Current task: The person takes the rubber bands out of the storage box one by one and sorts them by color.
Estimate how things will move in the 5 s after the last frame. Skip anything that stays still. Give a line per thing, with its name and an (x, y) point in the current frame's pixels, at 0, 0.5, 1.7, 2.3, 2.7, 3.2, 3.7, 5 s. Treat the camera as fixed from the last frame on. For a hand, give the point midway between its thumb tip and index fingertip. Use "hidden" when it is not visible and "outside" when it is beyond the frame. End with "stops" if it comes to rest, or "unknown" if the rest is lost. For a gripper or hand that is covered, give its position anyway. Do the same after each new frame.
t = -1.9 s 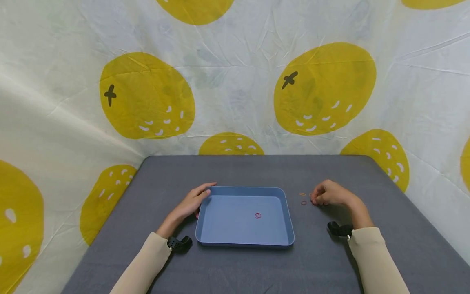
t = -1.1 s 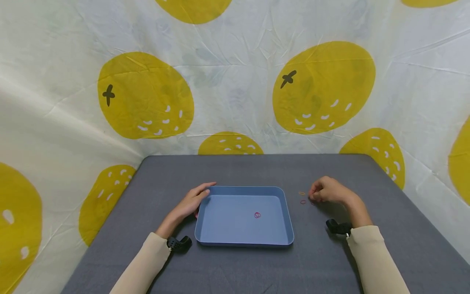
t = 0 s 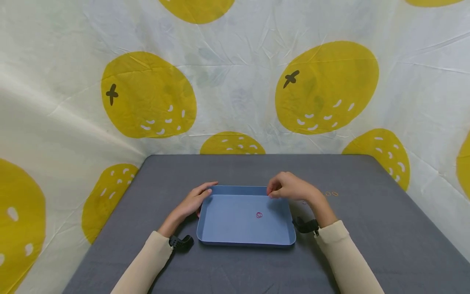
red rubber band: (259, 214) (259, 214) (258, 213) (262, 204) (270, 195) (290, 192) (314, 193) (324, 203)
right hand: (274, 197) (262, 210) (264, 210) (268, 203) (276, 197) (296, 193) (320, 194) (332, 203)

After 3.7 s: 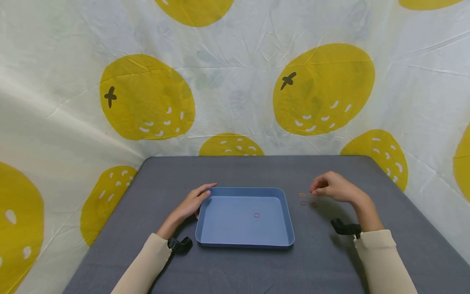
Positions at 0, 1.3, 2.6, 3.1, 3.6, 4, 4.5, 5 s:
red rubber band: (312, 194) (323, 203) hidden (322, 206) stops
right hand: (318, 195) (330, 203) (273, 196) (258, 204) (262, 214) stops

